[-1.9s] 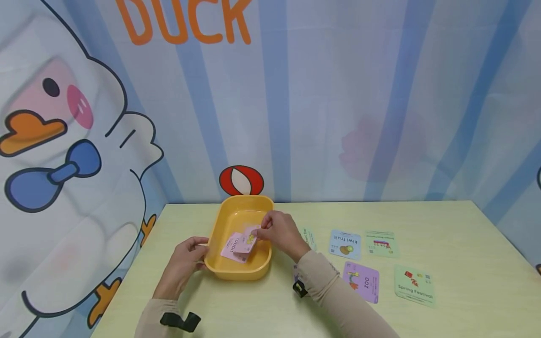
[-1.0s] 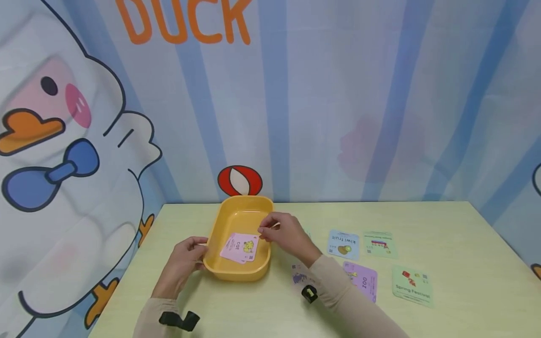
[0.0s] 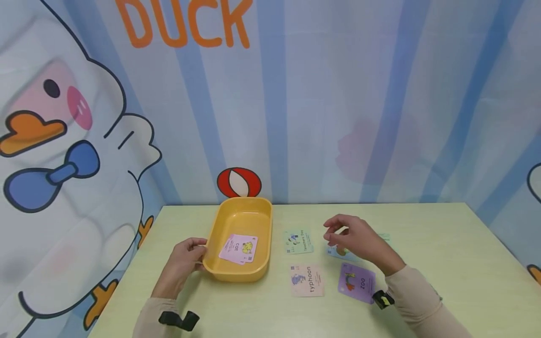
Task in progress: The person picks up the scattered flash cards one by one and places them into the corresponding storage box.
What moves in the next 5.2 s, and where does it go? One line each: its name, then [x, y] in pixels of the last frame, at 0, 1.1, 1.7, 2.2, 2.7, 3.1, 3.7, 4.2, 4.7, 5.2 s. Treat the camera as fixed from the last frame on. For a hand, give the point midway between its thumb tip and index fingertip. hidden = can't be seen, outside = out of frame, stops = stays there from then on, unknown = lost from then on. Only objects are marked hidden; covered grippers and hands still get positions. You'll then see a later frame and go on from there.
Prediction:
right hand: [320, 227] [389, 257] [399, 271] [400, 272] [399, 271] [400, 271] [400, 271] [400, 270] stops

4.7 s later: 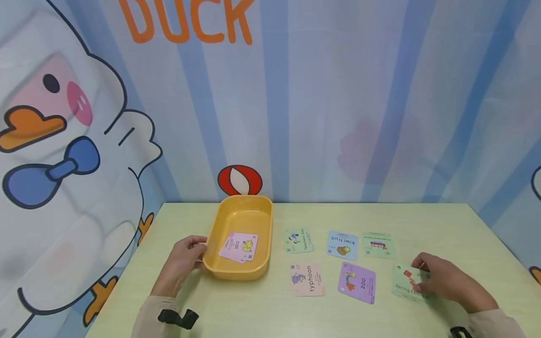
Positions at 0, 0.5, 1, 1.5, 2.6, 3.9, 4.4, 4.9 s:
green Spring Festival flash card: [412, 283] [412, 282] [413, 282] [415, 282] [407, 264] [366, 245] [348, 240] [331, 239]
right hand: [400, 269] [400, 267] [401, 264] [403, 261] [396, 244] [360, 230] [345, 226] [331, 225]

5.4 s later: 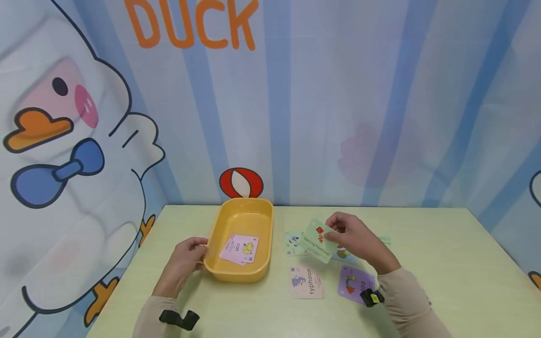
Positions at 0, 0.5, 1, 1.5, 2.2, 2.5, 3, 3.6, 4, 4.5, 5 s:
green Spring Festival flash card: [319, 240] [303, 238] [289, 238] [280, 238] [270, 238] [265, 237] [257, 237] [250, 239] [246, 239] [244, 240] [248, 245]
right hand: [321, 227] [306, 227] [294, 226] [286, 226] [276, 227] [272, 226] [266, 227] [259, 229] [255, 229] stops

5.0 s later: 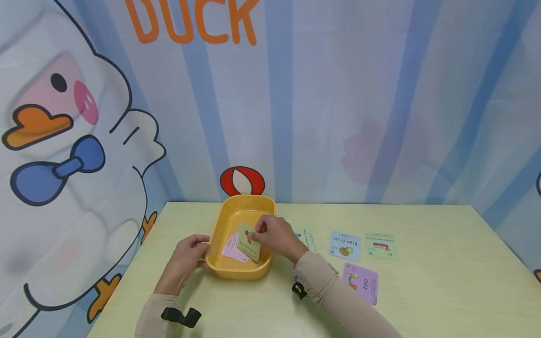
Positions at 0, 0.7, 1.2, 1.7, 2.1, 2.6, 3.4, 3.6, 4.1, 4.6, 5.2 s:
green Spring Festival flash card: [249, 242] [242, 257] stops
right hand: [255, 230] [253, 232] [256, 229] [278, 229] [303, 230] [338, 230] [366, 232] [368, 234] [371, 237] stops

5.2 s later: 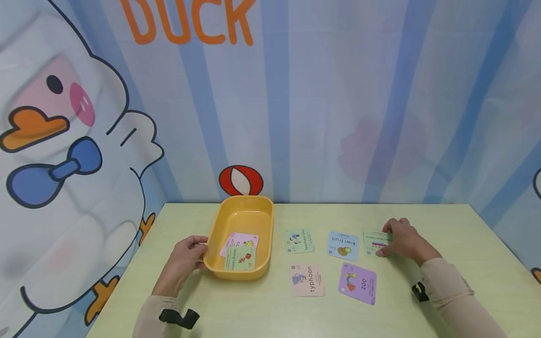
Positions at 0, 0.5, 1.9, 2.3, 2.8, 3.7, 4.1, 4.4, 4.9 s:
green dragon boat flash card: [379, 244] [378, 243] [383, 243] [382, 242] [376, 239] [355, 234] [344, 234] [337, 233] [323, 232]
right hand: [372, 237] [372, 234] [376, 227] [375, 226] [369, 224] [351, 220] [343, 219] [335, 217] [324, 216]

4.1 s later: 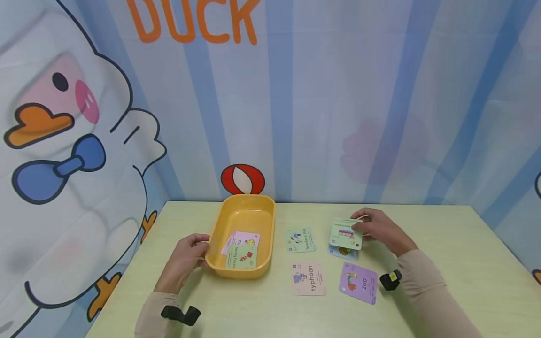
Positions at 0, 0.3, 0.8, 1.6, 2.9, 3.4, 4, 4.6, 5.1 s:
green dragon boat flash card: [346, 234] [338, 233] [324, 231] [302, 230] [281, 230] [272, 232] [260, 233] [251, 237] [251, 238]
right hand: [344, 219] [336, 217] [325, 215] [306, 215] [285, 216] [276, 217] [266, 219] [258, 223] [258, 225]

